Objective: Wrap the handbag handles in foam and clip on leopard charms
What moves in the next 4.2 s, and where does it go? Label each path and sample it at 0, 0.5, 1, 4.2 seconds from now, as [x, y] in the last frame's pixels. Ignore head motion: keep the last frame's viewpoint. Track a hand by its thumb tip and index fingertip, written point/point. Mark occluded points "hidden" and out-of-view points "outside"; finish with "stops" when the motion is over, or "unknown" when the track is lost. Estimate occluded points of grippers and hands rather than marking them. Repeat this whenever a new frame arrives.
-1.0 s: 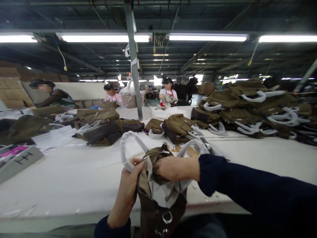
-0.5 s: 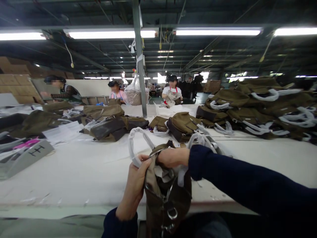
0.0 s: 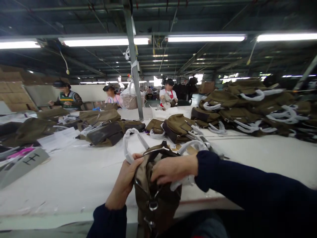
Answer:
olive handbag with foam-wrapped handles: [158, 193] [151, 187] [151, 185] [156, 175]
crumpled stuffing paper: [158, 165] [164, 174] [157, 172] [162, 160]
left hand: [145, 159]/[144, 159] [145, 151]/[143, 149] [150, 178]/[154, 169] [157, 171]/[155, 169]
right hand: [160, 184]/[159, 187] [168, 167]/[163, 171] [168, 171]/[162, 171] [173, 157]/[164, 156]

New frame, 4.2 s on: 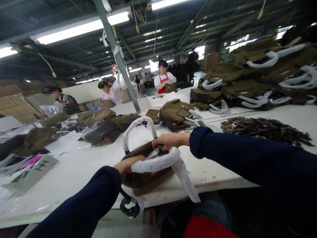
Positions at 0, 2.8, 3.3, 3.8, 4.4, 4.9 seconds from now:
olive handbag with foam-wrapped handles: [148, 171] [161, 164] [159, 161] [160, 164] [167, 167] [169, 160]
crumpled stuffing paper: [153, 155] hidden hidden hidden [173, 166] [173, 166]
coiled dark shoulder strap: [130, 207] [130, 207] [130, 207] [130, 207] [147, 197] [118, 147]
left hand: [148, 166]/[147, 164] [151, 162]/[150, 164] [152, 163]/[151, 164] [149, 163]/[148, 161] [140, 201]/[141, 194] [118, 142]/[127, 141]

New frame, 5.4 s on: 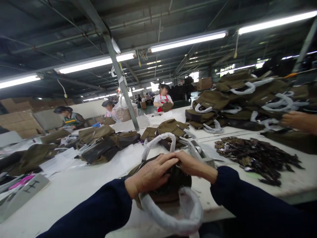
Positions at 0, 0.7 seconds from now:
left hand: [167, 175]/[180, 161] [169, 187]/[174, 170]
right hand: [175, 164]/[165, 161] [182, 186]/[181, 183]

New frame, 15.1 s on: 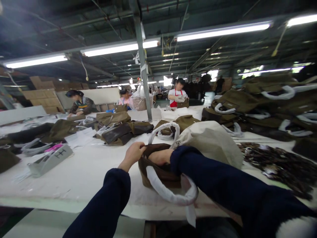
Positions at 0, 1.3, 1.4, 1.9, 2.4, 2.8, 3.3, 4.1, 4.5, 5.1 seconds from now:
olive handbag with foam-wrapped handles: [159, 169] [165, 173] [165, 174] [165, 168] [166, 168] [169, 165] [172, 171] [169, 167] [170, 167] [174, 170]
large sheet of stuffing paper: [211, 142] [172, 173] [168, 168] [165, 159] [171, 160] [180, 159] [178, 160] [174, 161] stops
right hand: [147, 161]/[147, 163] [178, 173]/[174, 175] [175, 169]/[173, 170] [169, 162]/[168, 157] [175, 162]/[173, 159] [190, 155]/[191, 152] [189, 161]/[192, 169] [182, 163]/[180, 167] [183, 165]/[181, 168] [187, 166]/[181, 166]

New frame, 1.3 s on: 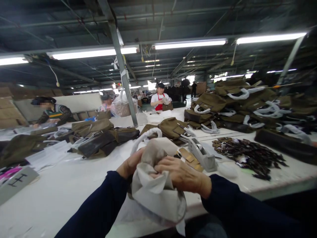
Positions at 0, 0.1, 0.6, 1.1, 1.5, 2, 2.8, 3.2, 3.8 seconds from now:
olive handbag with foam-wrapped handles: [149, 182] [150, 183] [151, 176] [151, 176] [154, 172] [156, 179] [154, 174] [156, 174] [160, 176]
large sheet of stuffing paper: [156, 182] [152, 176] [150, 167] [155, 167] [164, 164] [162, 165] [158, 168] stops
right hand: [162, 180]/[158, 183] [159, 176]/[158, 177] [154, 168]/[153, 163] [161, 167]/[159, 165] [174, 158]/[175, 155] [172, 166]/[176, 173] [167, 168]/[165, 172] [168, 169]/[167, 173] [172, 170]/[166, 170]

